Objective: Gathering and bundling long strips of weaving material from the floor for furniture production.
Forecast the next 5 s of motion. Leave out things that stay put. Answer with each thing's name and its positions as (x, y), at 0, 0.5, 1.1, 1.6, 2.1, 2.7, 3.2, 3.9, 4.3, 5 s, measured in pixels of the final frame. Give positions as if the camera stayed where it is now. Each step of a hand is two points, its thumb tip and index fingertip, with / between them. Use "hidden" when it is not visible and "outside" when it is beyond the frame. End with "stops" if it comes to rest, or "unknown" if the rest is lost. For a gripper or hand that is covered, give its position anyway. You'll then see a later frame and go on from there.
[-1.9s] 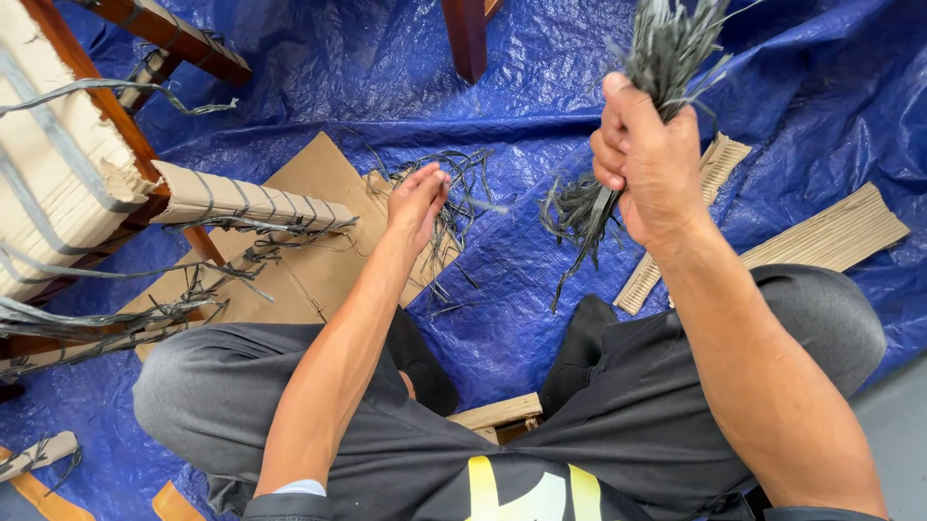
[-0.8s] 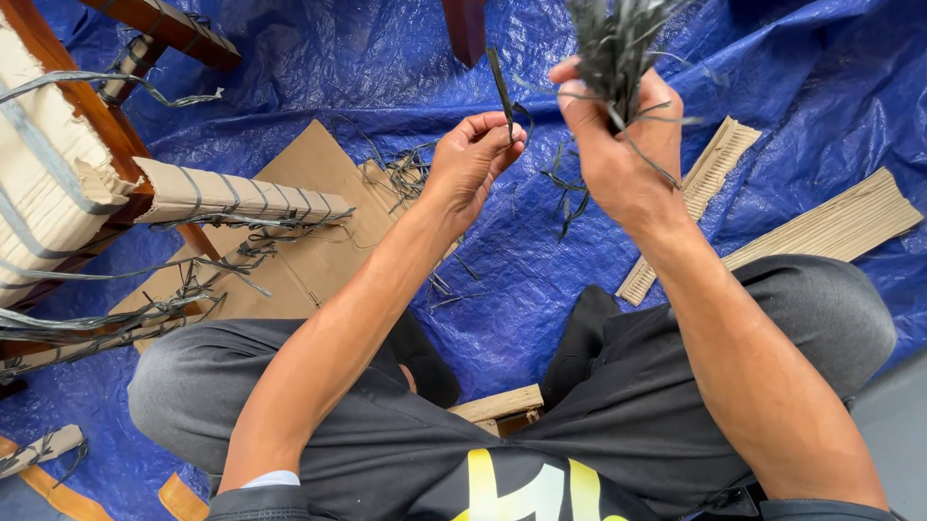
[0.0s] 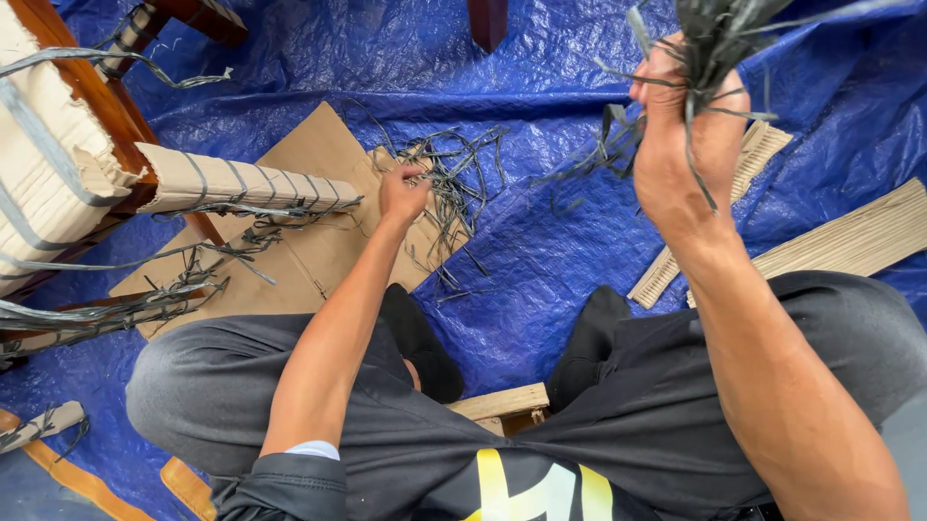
bundle of grey plastic strips: (688, 87) (679, 107) (638, 118) (645, 131) (650, 134) (652, 139) (623, 152) (507, 235) (503, 236) (642, 101)
long grey plastic strip: hidden hidden hidden hidden hidden (433, 195) (403, 87) (424, 114) (396, 174) (501, 135)
left hand: (426, 180)/(417, 171) (416, 155)/(395, 134) (446, 129)/(429, 97) (550, 212)/(568, 188) (449, 205)/(413, 200) (435, 204)/(434, 212) (382, 114)/(393, 136) (369, 167)/(390, 178) (286, 259)/(334, 269) (363, 199)/(383, 223)
right hand: (657, 59)/(645, 72) (679, 50)/(657, 110) (625, 79)/(638, 119) (651, 86)/(621, 115) (664, 71)/(641, 113) (662, 70)/(637, 117) (615, 88)/(632, 157) (497, 186)/(475, 209) (492, 189)/(464, 201) (693, 22)/(648, 1)

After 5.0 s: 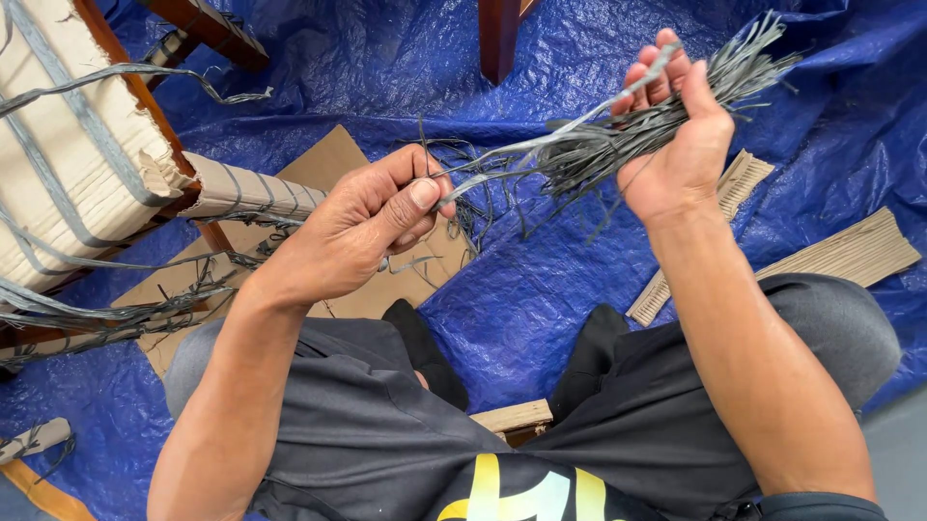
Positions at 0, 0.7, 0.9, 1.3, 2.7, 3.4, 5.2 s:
bundle of grey plastic strips: (659, 122) (717, 105) (743, 93) (779, 106) (608, 164) (644, 136) (835, 129)
long grey plastic strip: (543, 140) (537, 149) (520, 143) (468, 123) (522, 168) (414, 131) hidden
left hand: (433, 182)/(443, 207) (434, 183)/(430, 206) (408, 163)/(412, 184) (318, 89)/(336, 115) (470, 204)/(463, 210) (385, 105)/(397, 123) (149, 71)/(183, 73)
right hand: (705, 56)/(667, 38) (795, 26)/(750, 54) (823, 26)/(782, 65) (887, 27)/(833, 69) (618, 88)/(592, 118) (636, 76)/(618, 115) (895, 32)/(856, 80)

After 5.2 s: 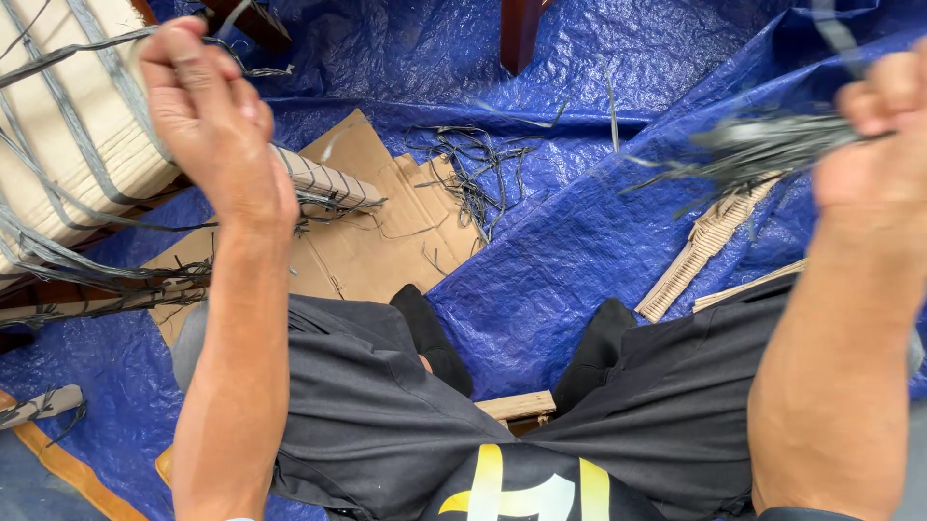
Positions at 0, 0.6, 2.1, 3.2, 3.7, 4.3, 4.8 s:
bundle of grey plastic strips: (855, 127) (592, 154) (648, 147) (761, 115) (733, 109) (554, 159) (565, 150)
grey plastic strip: hidden hidden hidden (455, 150) (469, 67) (525, 148) (523, 152)
left hand: (175, 42)/(207, 46) (517, 108)/(511, 93) (606, 122)/(599, 111) (507, 149)/(469, 146) (471, 83)/(477, 77) (523, 181)/(526, 172) (516, 175)/(515, 166)
right hand: (921, 30)/(878, 78) (580, 106)/(550, 125) (632, 94)/(620, 112) (764, 83)/(747, 136) (716, 72)/(703, 120) (565, 111)/(529, 141) (552, 114)/(538, 145)

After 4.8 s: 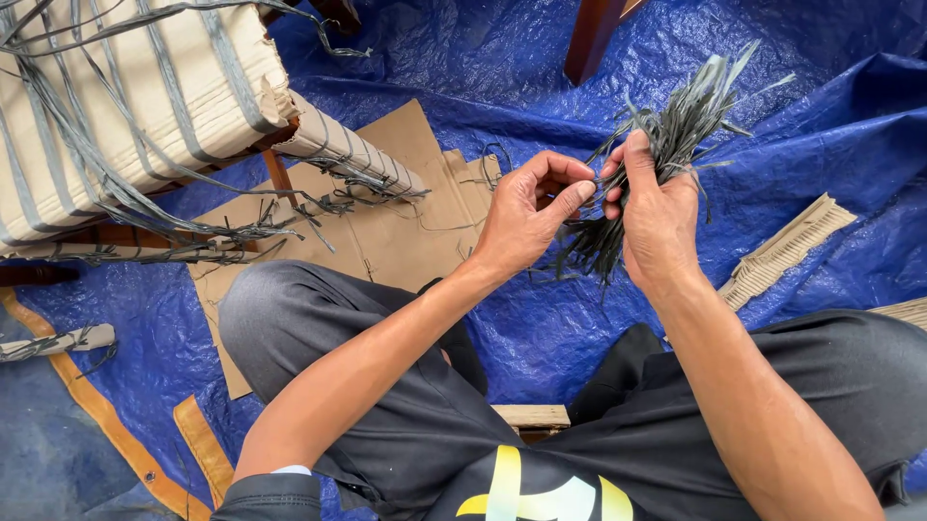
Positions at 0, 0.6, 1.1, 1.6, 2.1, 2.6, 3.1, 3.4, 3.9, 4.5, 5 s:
bundle of grey plastic strips: (645, 171) (681, 166) (683, 167) (695, 168) (831, 167) (853, 175) (809, 185) (681, 197) (807, 174) (842, 184) (779, 181)
grey plastic strip: (601, 166) (622, 162) (612, 129) (603, 121) (790, 65) (829, 85) (783, 104) hidden hidden hidden hidden
thin grey plastic strip: hidden hidden hidden hidden hidden (514, 203) (563, 113) (673, 93) (735, 132) (749, 134) hidden
left hand: (590, 188)/(590, 179) (595, 204)/(600, 197) (538, 150)/(552, 137) (507, 124)/(513, 110) (491, 198)/(488, 188) (521, 210)/(507, 193) (550, 109)/(552, 100) (609, 128)/(618, 118) (575, 193)/(584, 191) (552, 146)/(555, 124) (714, 124)/(732, 117)
right hand: (638, 134)/(617, 161) (689, 117)/(663, 147) (695, 109)/(667, 147) (715, 102)/(689, 139) (876, 105)/(829, 161) (903, 117)/(851, 166) (835, 122)/(810, 166) (711, 144)/(680, 166) (845, 126)/(807, 152) (877, 143)/(836, 165) (810, 131)/(761, 149)

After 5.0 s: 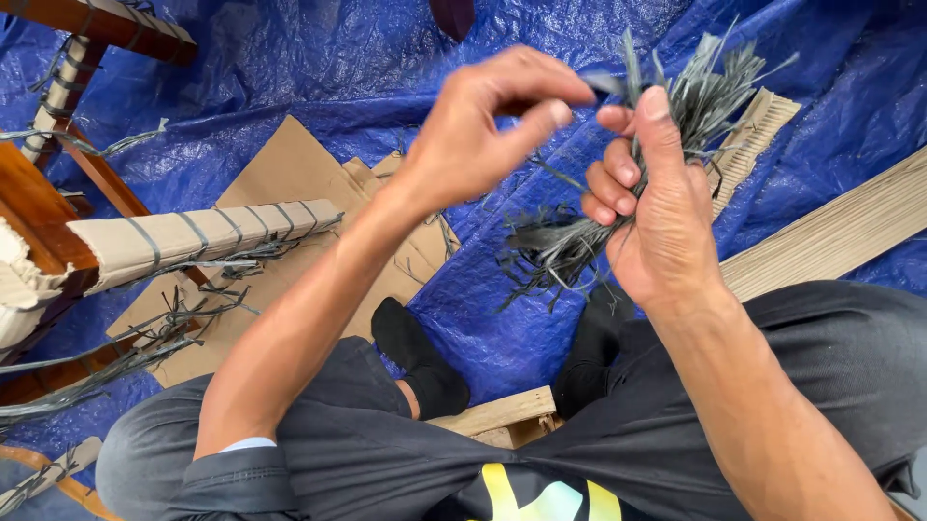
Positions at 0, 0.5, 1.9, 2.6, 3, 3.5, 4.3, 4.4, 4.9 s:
bundle of grey plastic strips: (645, 174) (714, 156) (648, 152) (778, 157) (810, 148) (783, 153) (525, 225) (512, 230) (517, 212)
left hand: (552, 107)/(572, 88) (452, 109)/(455, 94) (503, 200)/(527, 182) (447, 218)/(437, 203) (455, 186)/(447, 179) (464, 192)/(458, 196) (482, 180)/(468, 173) (478, 212)/(461, 201) (399, 242)/(392, 237)
right hand: (661, 99)/(614, 130) (758, 88)/(707, 146) (687, 77)/(639, 91) (833, 70)/(779, 130) (870, 67)/(813, 131) (840, 58)/(780, 115) (475, 180)/(481, 186) (468, 181)/(476, 195) (502, 160)/(499, 203)

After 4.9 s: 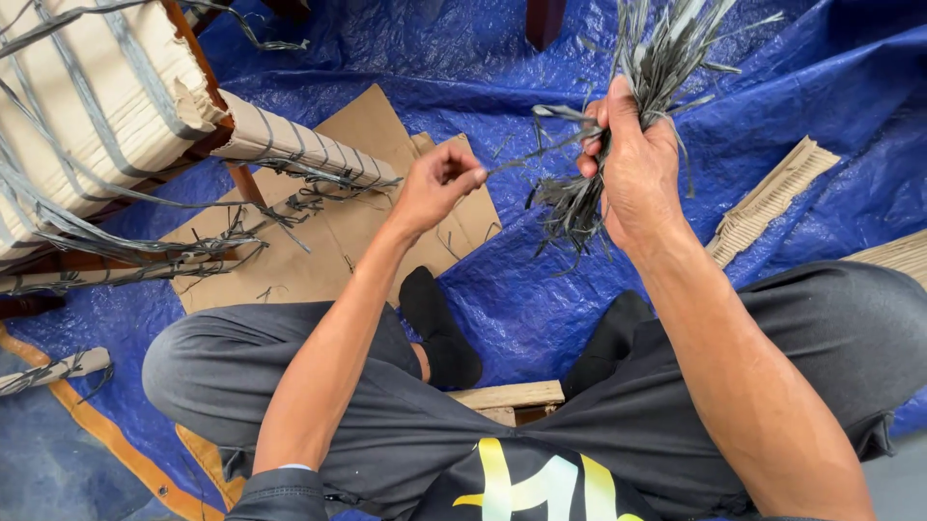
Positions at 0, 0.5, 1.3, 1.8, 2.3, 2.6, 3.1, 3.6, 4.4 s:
bundle of grey plastic strips: (620, 130) (583, 142) (422, 135) (426, 113) (435, 123) (436, 131) (355, 107) (473, 120) (489, 124)
grey plastic tying strip: hidden hidden hidden (496, 164) (524, 98) (525, 104) (530, 95) (512, 122) (506, 158)
left hand: (483, 174)/(476, 170) (589, 215)/(589, 154) (431, 101)/(447, 141) (430, 70)/(458, 100) (461, 99)/(482, 97) (467, 105)/(482, 135) (365, 56)/(391, 86) (495, 115)/(502, 112) (496, 152)/(487, 126)
right hand: (624, 81)/(606, 122) (567, 98)/(564, 142) (514, 154)/(501, 158) (490, 156)/(495, 150) (545, 98)/(539, 117) (565, 87)/(563, 117) (635, 79)/(647, 91) (513, 131)/(517, 145) (523, 157)/(508, 155)

